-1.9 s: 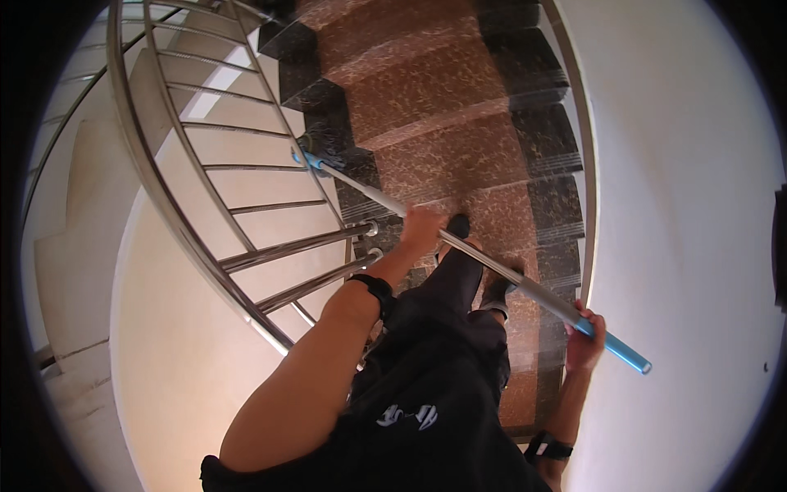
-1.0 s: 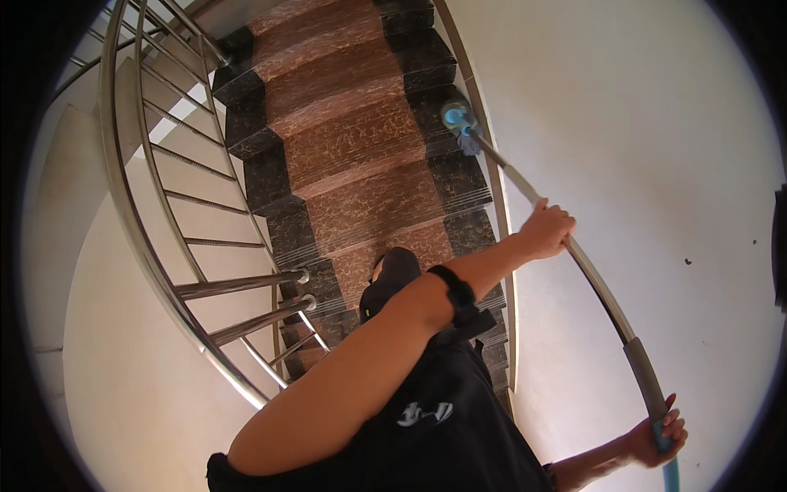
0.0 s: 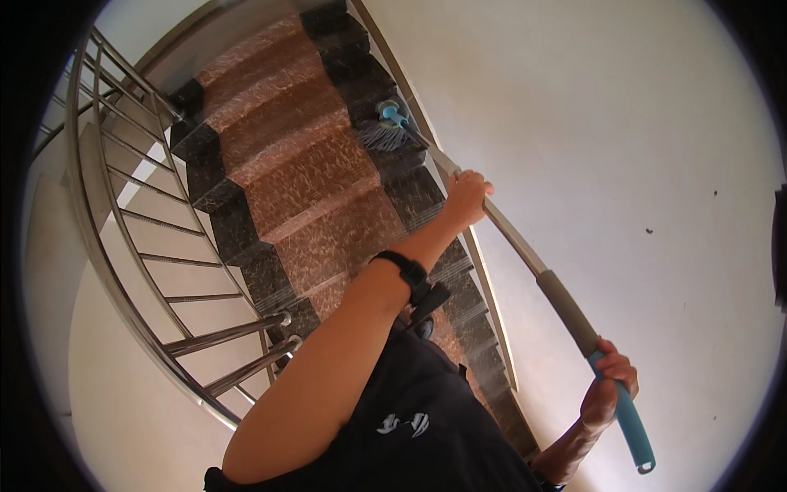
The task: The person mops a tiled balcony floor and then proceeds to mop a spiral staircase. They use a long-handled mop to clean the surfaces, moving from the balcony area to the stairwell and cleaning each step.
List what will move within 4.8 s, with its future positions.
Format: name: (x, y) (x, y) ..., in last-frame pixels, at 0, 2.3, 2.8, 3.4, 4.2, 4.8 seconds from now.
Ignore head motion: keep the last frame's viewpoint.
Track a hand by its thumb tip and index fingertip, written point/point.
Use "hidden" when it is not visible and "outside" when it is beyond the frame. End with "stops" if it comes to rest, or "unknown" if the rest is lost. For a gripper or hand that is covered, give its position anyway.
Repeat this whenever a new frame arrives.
long-handled string mop with blue grip: (492, 213) (572, 362) (460, 290) (346, 314) (484, 300) (370, 328)
left hand: (484, 204)/(484, 197) (566, 359)/(563, 361) (455, 290)/(457, 281) (343, 306)/(337, 307) (485, 292)/(485, 275) (363, 325)/(366, 315)

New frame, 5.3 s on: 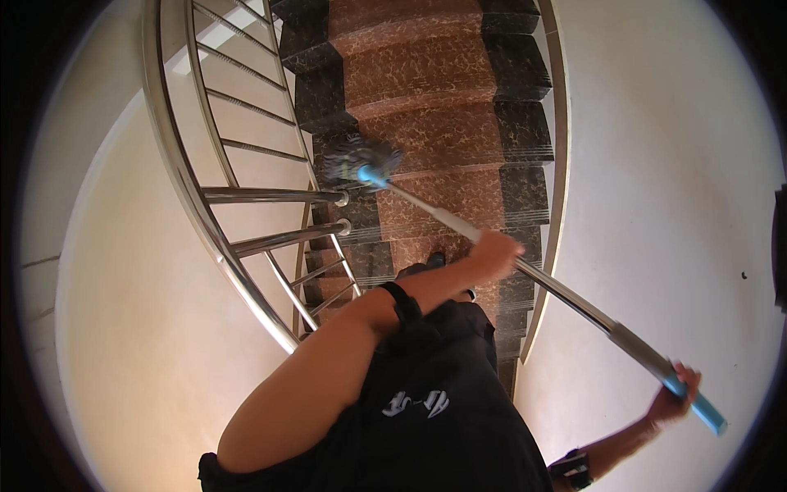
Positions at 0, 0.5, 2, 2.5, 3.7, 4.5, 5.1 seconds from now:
long-handled string mop with blue grip: (525, 267) (597, 354) (465, 268) (457, 284) (577, 345) (579, 330) (568, 349)
left hand: (508, 261)/(512, 260) (588, 363)/(595, 361) (429, 263)/(437, 260) (439, 276)/(437, 281) (570, 323)/(580, 322) (573, 285)/(579, 281) (561, 305)/(567, 299)

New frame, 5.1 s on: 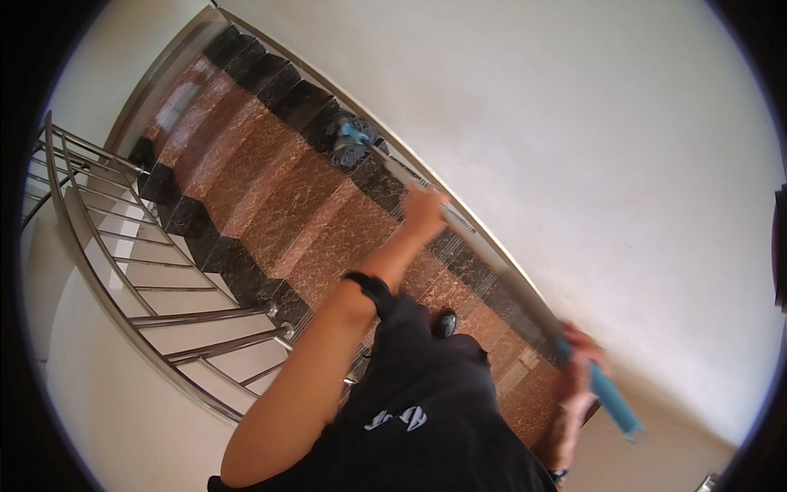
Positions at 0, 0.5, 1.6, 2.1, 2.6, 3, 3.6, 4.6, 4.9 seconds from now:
long-handled string mop with blue grip: (460, 225) (476, 233) (572, 296) (418, 271) (370, 301) (342, 315) (445, 245) (467, 221) (529, 247)
left hand: (447, 213)/(446, 203) (473, 227)/(476, 214) (563, 302)/(554, 294) (414, 275)/(415, 267) (373, 308)/(373, 305) (350, 320)/(348, 315) (459, 234)/(460, 222) (469, 212)/(474, 206) (521, 236)/(520, 233)
right hand: (579, 355)/(576, 351) (647, 395)/(635, 393) unknown

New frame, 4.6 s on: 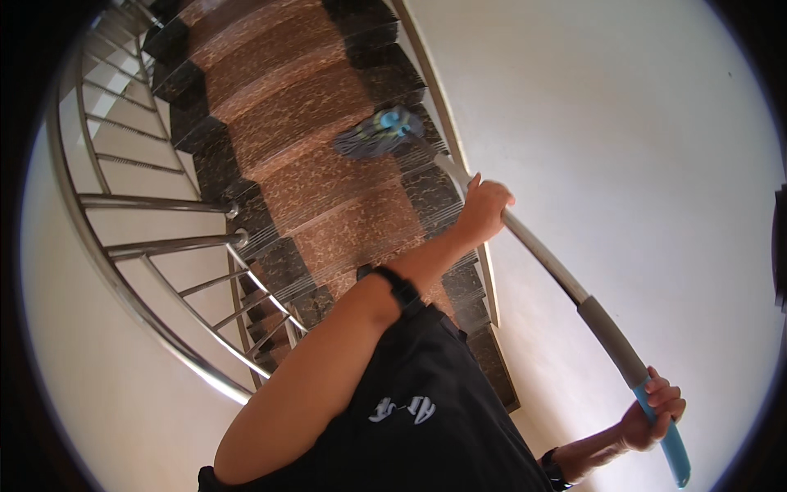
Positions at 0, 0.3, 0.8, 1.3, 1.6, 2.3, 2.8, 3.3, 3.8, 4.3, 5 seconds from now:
long-handled string mop with blue grip: (512, 223) (552, 275) (552, 280) (448, 290) (387, 306) (537, 337) (456, 329) (389, 325) (485, 318) (514, 315) (516, 289)
left hand: (500, 206)/(509, 204) (535, 253)/(535, 249) (538, 268)/(543, 260) (437, 287)/(440, 279) (387, 292)/(387, 286) (527, 316)/(534, 315) (447, 301)/(448, 302) (370, 304)/(373, 298) (469, 300)/(475, 296) (509, 279)/(514, 277) (512, 259)/(514, 255)
right hand: (663, 412)/(655, 413) (665, 450)/(656, 448) (665, 454)/(655, 455) unknown

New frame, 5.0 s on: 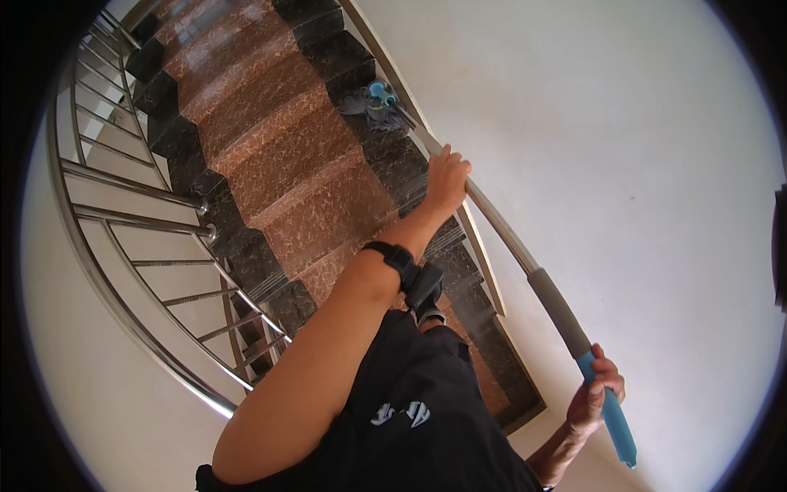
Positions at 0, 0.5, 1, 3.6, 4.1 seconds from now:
long-handled string mop with blue grip: (476, 197) (490, 217) (570, 340) (414, 278) (335, 270)
left hand: (475, 184)/(476, 176) (477, 200)/(486, 196) (566, 331)/(569, 330) (407, 279)/(407, 271) (334, 271)/(335, 265)
right hand: (607, 395)/(609, 385) (610, 420)/(611, 411) unknown

